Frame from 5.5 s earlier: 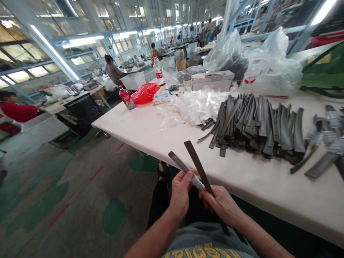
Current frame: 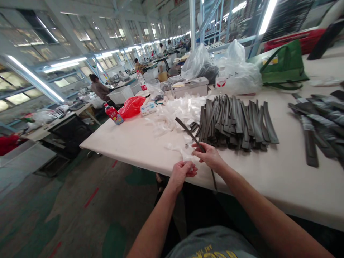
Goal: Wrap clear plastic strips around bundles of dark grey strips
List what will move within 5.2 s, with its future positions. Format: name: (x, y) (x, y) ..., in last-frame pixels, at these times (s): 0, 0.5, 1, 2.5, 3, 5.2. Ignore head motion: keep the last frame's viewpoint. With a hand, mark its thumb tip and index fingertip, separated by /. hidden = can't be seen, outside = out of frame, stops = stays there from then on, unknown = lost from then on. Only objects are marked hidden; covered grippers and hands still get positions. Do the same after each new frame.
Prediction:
dark grey strip: (201, 148) (229, 141) (231, 143) (163, 215) (162, 208) (165, 192)
clear plastic sleeve: (188, 152) (212, 145) (212, 152) (133, 195) (133, 195) (169, 190)
clear plastic sleeve: (178, 151) (191, 158) stops
left hand: (192, 160)/(194, 166) (186, 151)/(185, 150) (208, 190)/(198, 183) (133, 194)/(136, 192) (133, 193)/(137, 190) (170, 188)/(173, 185)
right hand: (193, 153)/(192, 147) (216, 145)/(217, 141) (217, 152)/(216, 145) (184, 215)/(183, 212) (183, 209)/(183, 205) (177, 195)/(181, 203)

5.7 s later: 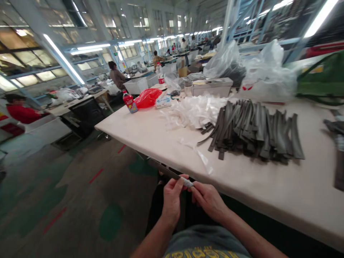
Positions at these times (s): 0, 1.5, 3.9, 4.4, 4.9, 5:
dark grey strip: (184, 181) (335, 156) hidden hidden hidden hidden
clear plastic sleeve: (200, 155) (189, 146) hidden hidden (139, 182) (138, 177)
bunch of dark grey strips: hidden hidden hidden hidden (209, 151) (189, 168)
dark grey strip: hidden hidden hidden hidden (200, 161) (180, 177)
right hand: (188, 187)/(190, 198) (200, 152)/(200, 155) unknown

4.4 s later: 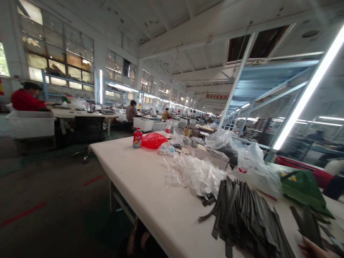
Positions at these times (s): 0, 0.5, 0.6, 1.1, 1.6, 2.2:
clear plastic sleeve: hidden (113, 257) (116, 249) (114, 252) (116, 249) (145, 255)
bunch of dark grey strips: hidden (228, 241) outside outside outside outside
dark grey strip: hidden (213, 253) outside outside outside outside
left hand: (140, 218)/(128, 208) outside outside outside outside outside

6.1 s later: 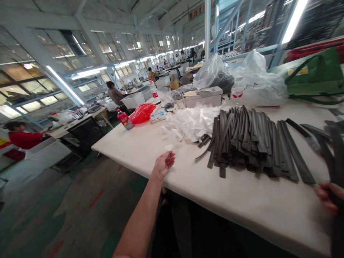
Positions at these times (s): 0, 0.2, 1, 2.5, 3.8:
bunch of dark grey strips: hidden hidden (176, 180) (193, 220) (191, 218)
clear plastic sleeve: (170, 147) (171, 158) (176, 215) (125, 212) (151, 207)
dark grey strip: hidden hidden hidden (169, 227) (164, 222)
left hand: (169, 152)/(172, 153) (173, 166)/(175, 166) (185, 219)/(189, 217) (142, 201)/(147, 199) (159, 205)/(165, 200)

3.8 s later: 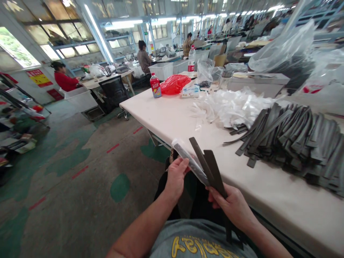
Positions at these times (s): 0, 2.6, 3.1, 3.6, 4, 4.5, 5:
bunch of dark grey strips: (217, 183) hidden hidden outside (242, 169) (227, 157) (226, 157)
clear plastic sleeve: (189, 161) hidden hidden hidden outside stops
dark grey strip: (200, 174) hidden hidden hidden outside stops
clear plastic sleeve: (198, 125) (198, 125) (199, 122) (209, 143) (218, 168) (222, 173) (223, 170)
left hand: (193, 163)/(196, 162) (209, 173)/(209, 174) (202, 129)/(200, 128) (203, 154)/(203, 154) (215, 172)/(218, 172) (226, 182)/(222, 178) (228, 175)/(226, 177)

